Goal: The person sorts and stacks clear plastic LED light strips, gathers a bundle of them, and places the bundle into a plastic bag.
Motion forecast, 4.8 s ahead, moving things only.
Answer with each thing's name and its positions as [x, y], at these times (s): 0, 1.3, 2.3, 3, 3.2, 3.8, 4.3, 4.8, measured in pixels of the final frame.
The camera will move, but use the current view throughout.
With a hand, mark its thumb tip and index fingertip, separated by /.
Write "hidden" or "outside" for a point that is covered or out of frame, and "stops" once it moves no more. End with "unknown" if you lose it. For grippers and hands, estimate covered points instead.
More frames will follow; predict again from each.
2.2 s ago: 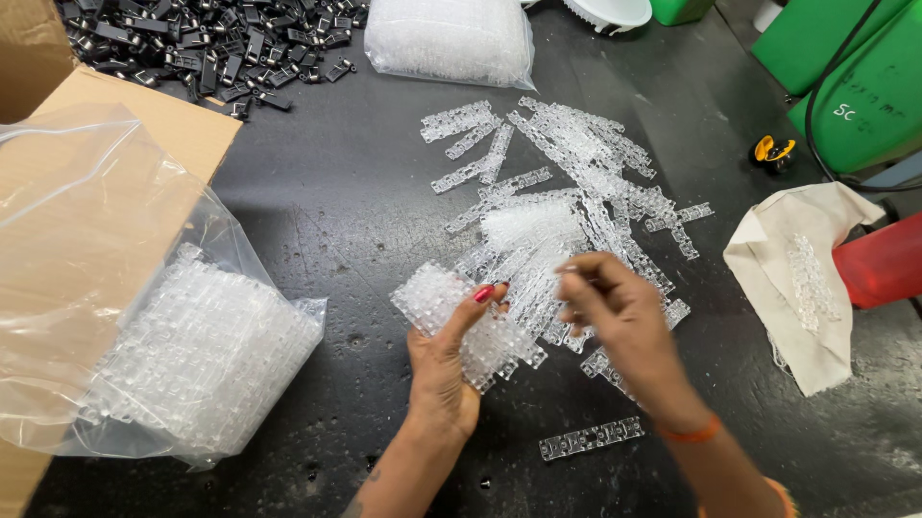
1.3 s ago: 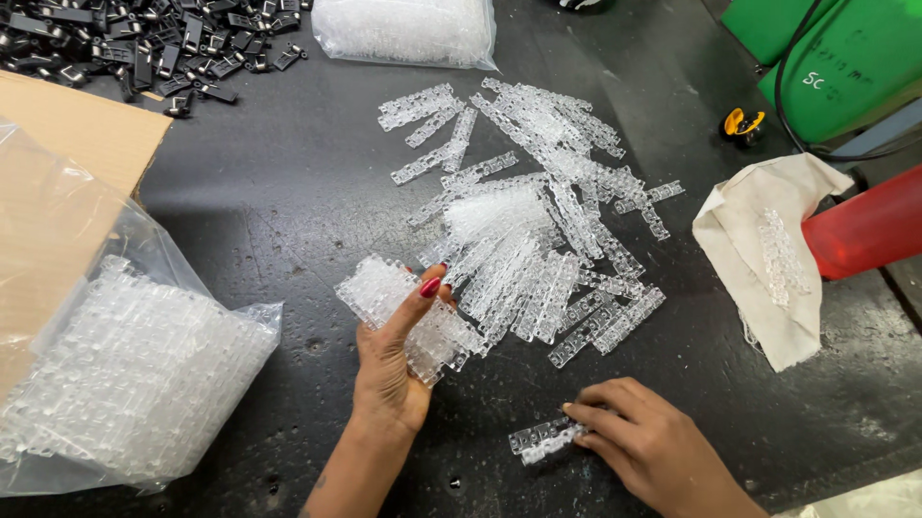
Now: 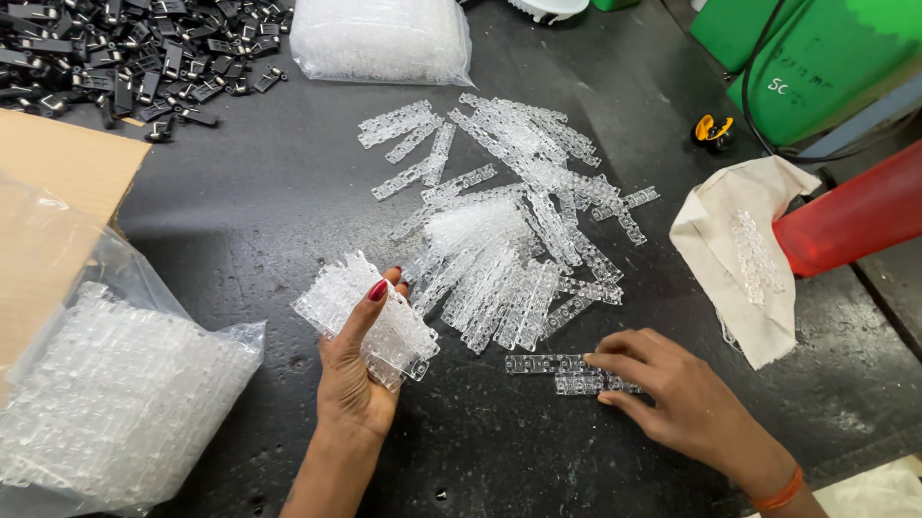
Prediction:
bundle of clear plastic strips: [366, 319] [372, 320] [477, 462] [479, 437] [475, 434] [496, 452] [486, 462] [475, 464]
left hand: [384, 294]/[371, 275] [394, 300]/[376, 278] [509, 462]/[484, 419] [501, 441]/[484, 404] [502, 466]/[489, 420] [513, 454]/[484, 408] [511, 455]/[479, 403] [493, 445]/[482, 436]
right hand: [606, 400]/[590, 362] [620, 428]/[614, 386] [517, 454]/[513, 408] [484, 459]/[502, 366] [459, 470]/[486, 361] [443, 513]/[502, 353] outside/[492, 349] [425, 512]/[482, 365]

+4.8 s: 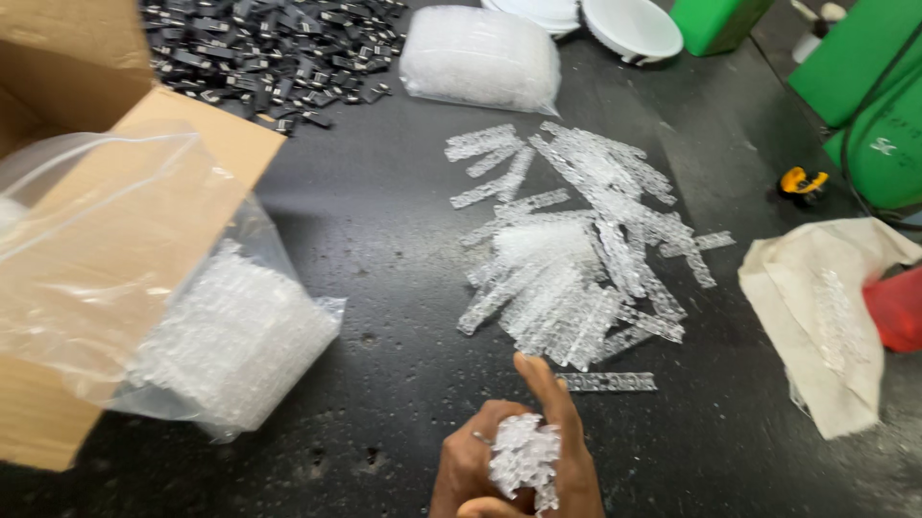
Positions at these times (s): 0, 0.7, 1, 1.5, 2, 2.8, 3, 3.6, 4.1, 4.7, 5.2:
bundle of clear plastic strips: [526, 456] [494, 417] [495, 426] [502, 415] [476, 419] [461, 462] [459, 459] [471, 458] [465, 448] outside outside
open zip bag of clear strips: [213, 314] [213, 314] [213, 314] [213, 314] [213, 314] [213, 314] [213, 314] [213, 314] [213, 314] [213, 314] [234, 310]
left hand: [543, 445]/[534, 436] [508, 413]/[494, 375] [503, 424]/[486, 386] [502, 507]/[479, 365] [445, 466]/[443, 353] [502, 446]/[475, 408] [499, 441]/[465, 394] [488, 432]/[474, 410] [497, 447]/[471, 404] outside [51, 258]/[39, 219]
right hand: [476, 483]/[546, 367] [454, 459]/[497, 347] [438, 461]/[495, 347] [453, 454]/[466, 399] [451, 438]/[457, 387] [488, 434]/[438, 394] [456, 436]/[435, 375] [457, 432]/[438, 397] [442, 406]/[433, 376] outside outside

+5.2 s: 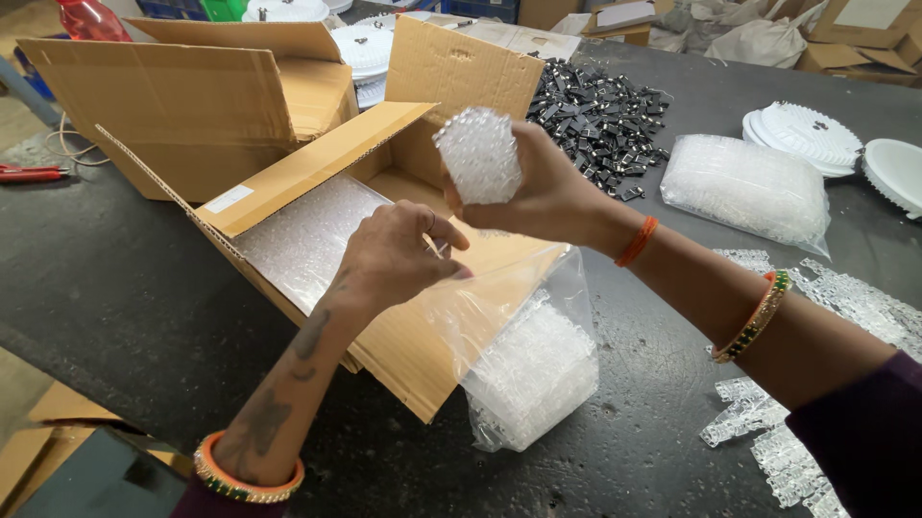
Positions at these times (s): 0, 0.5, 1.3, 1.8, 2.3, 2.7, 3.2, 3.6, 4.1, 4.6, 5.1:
bundle of clear plastic strips: [480, 155] [513, 299] hidden hidden hidden hidden hidden hidden hidden hidden hidden
open zip bag of clear strips: [519, 345] [526, 347] [523, 345] [518, 345] [537, 348] [556, 352] stops
bundle of clear plastic strips: hidden hidden hidden hidden hidden hidden outside outside outside [725, 461] [741, 465]
left hand: [471, 278]/[460, 249] [503, 325]/[471, 216] [504, 285]/[477, 212] [487, 258]/[489, 217] unknown
right hand: [460, 222]/[449, 174] [534, 299]/[494, 286] [517, 289]/[510, 282] [531, 280]/[534, 285] outside outside outside outside outside outside outside

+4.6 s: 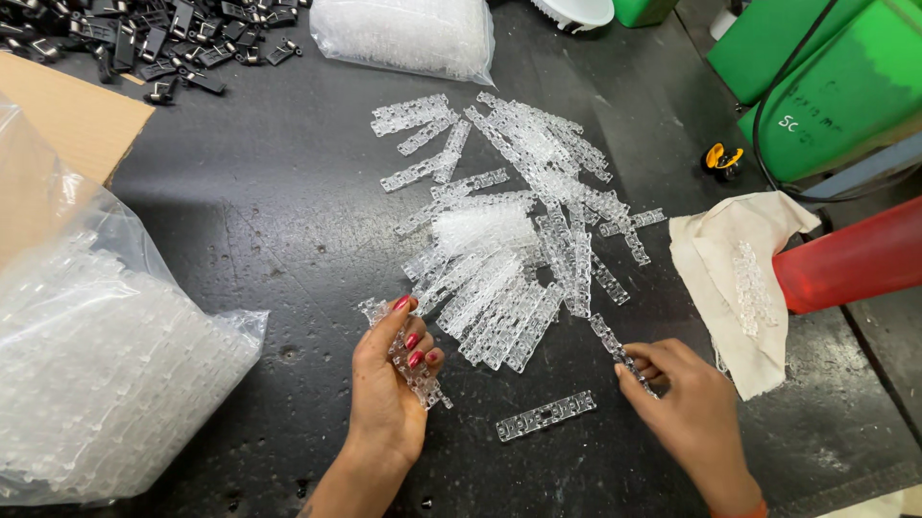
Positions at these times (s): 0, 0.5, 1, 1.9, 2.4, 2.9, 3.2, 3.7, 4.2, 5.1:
bundle of clear plastic strips: [406, 354] [417, 354] [431, 382] [418, 361] [410, 329] [428, 361] [485, 375] [482, 375] [387, 307] [430, 353]
clear plastic strip: [546, 416] [547, 387] hidden hidden hidden hidden hidden hidden hidden hidden
small stack of clear strips: hidden hidden hidden hidden [513, 414] [557, 359] hidden hidden hidden hidden
left hand: [402, 305]/[410, 310] [414, 308]/[424, 317] [420, 312]/[431, 326] [411, 309]/[418, 306] [424, 299]/[427, 286] [432, 304]/[437, 305] [491, 332]/[497, 324] [475, 326]/[502, 325] [420, 282]/[415, 279] [460, 313]/[463, 318]
right hand: [615, 372]/[621, 350] [566, 409]/[569, 375] [535, 346]/[531, 320] [533, 354]/[511, 317] [550, 434]/[546, 407] [580, 384]/[574, 365] [535, 379]/[526, 359] [519, 375]/[512, 358] [529, 400]/[526, 360] [571, 358]/[561, 345]

